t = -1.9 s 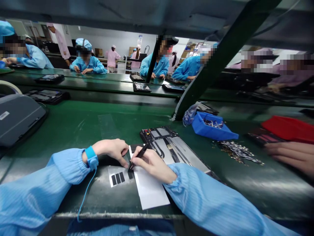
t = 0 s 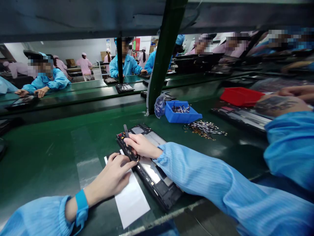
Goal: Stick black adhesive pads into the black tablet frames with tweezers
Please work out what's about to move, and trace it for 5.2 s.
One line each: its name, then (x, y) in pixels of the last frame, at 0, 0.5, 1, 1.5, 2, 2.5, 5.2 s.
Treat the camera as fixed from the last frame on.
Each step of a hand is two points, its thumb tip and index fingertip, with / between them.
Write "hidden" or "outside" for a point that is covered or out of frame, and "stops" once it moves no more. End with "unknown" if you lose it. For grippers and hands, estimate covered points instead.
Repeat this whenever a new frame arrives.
black tweezers: (128, 136) (128, 133) (129, 134) (129, 134) (153, 163) (177, 159) hidden
black tablet frame: (151, 165) (151, 166) (150, 166) (150, 167) (150, 166) (150, 143) (28, 129)
white backing sheet with black pads: (129, 195) (130, 193) (131, 190) (131, 190) (136, 187) (138, 182) hidden
left hand: (126, 171)/(137, 163) (126, 171)/(136, 158) (130, 179)/(141, 166) (129, 181)/(138, 164) (133, 187)/(142, 169) (137, 188)/(141, 176) unknown
right hand: (124, 139)/(129, 146) (124, 137)/(129, 143) (126, 136)/(128, 142) (125, 135)/(128, 142) (147, 167)/(142, 169) (172, 159)/(170, 147) unknown

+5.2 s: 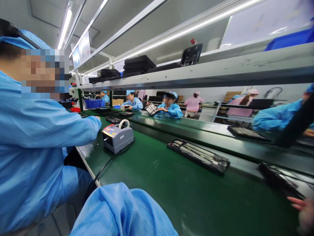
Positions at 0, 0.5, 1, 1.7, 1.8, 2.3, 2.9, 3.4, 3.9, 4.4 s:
black tablet frame: (282, 178) (292, 181) (302, 185) (289, 180) (295, 184) outside hidden hidden hidden hidden

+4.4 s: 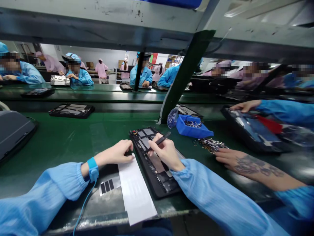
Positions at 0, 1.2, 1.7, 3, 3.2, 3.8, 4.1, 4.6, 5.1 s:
black tweezers: (159, 142) (160, 146) (127, 167) (151, 137) (145, 135) (143, 133) (143, 133) (145, 132) (146, 132)
black adhesive pad: (111, 185) (111, 185) (111, 185) (148, 155) (144, 152) (143, 152) (143, 153) hidden hidden
left hand: (133, 157)/(132, 152) (135, 157)/(145, 155) (122, 159)/(124, 155) (131, 155)/(126, 154) (138, 159)/(141, 154) (137, 161)/(142, 152) (137, 161)/(144, 154) (137, 161)/(144, 151) (139, 165)/(147, 159)
right hand: (147, 141)/(154, 147) (147, 146)/(153, 153) (118, 171)/(122, 172) (145, 136)/(149, 141) (138, 137)/(143, 143) (138, 135)/(142, 139) (138, 135)/(142, 140) (139, 134)/(142, 138) (139, 131)/(143, 136)

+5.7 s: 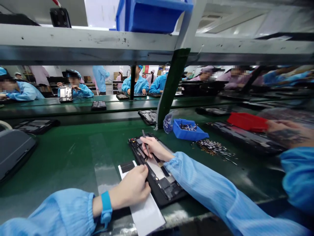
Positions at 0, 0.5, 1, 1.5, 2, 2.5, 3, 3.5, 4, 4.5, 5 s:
black tweezers: (146, 142) (172, 180) hidden hidden hidden hidden hidden (146, 118) (158, 137) (205, 179) (143, 156)
black tablet frame: (158, 168) (162, 162) (133, 141) (113, 126) (86, 126) stops
black tablet frame: (149, 117) (149, 117) (149, 117) (149, 117) (149, 117) (138, 115) (137, 116) (134, 116) (136, 134) (162, 168) (154, 168)
white backing sheet with black pads: (141, 199) (140, 187) (140, 187) (140, 187) (140, 187) (140, 187) (140, 187) (140, 190) (140, 193) (140, 197) (141, 199)
left hand: (144, 182)/(149, 177) (136, 171)/(141, 162) (136, 172)/(138, 170) (136, 173)/(137, 173) (134, 173)/(136, 172) (133, 172)/(135, 172) (135, 175)/(136, 176) (140, 177)/(137, 174) (142, 176)/(139, 172) (132, 170)/(131, 172) (130, 167)/(133, 167)
right hand: (139, 138)/(143, 144) (164, 190)/(169, 186) unknown

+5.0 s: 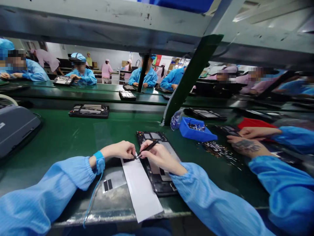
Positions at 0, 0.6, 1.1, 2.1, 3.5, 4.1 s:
black tweezers: (148, 148) (156, 142) (156, 146) (143, 155) (146, 134) (144, 134)
black adhesive pad: (130, 159) (146, 154) (144, 153) hidden hidden hidden
left hand: (131, 157)/(134, 157) (132, 157)/(133, 157) (137, 155)/(143, 153) (131, 155)/(135, 151) (136, 149)/(136, 148) (134, 157)/(142, 151)
right hand: (141, 152)/(141, 154) (146, 142)/(151, 147) (148, 142)/(153, 149) (132, 157)/(133, 158) (141, 133)/(145, 139) (140, 134)/(143, 140)

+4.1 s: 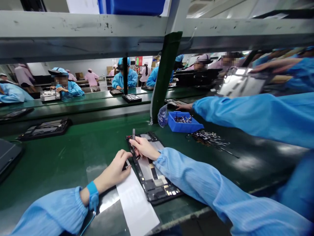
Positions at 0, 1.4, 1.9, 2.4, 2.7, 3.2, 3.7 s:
black tweezers: (134, 140) (137, 137) (138, 137) (142, 175) (160, 168) (182, 157) (136, 134)
black tablet frame: (153, 168) (153, 168) (153, 168) (155, 163) (158, 154) (161, 145) (120, 128)
left hand: (127, 166)/(134, 158) (130, 173)/(137, 162) (132, 171)/(137, 164) (132, 174)/(136, 157) (134, 173)/(139, 167) stops
right hand: (130, 140)/(133, 146) (132, 138)/(134, 142) (132, 136)/(136, 142) (141, 175)/(142, 176) unknown

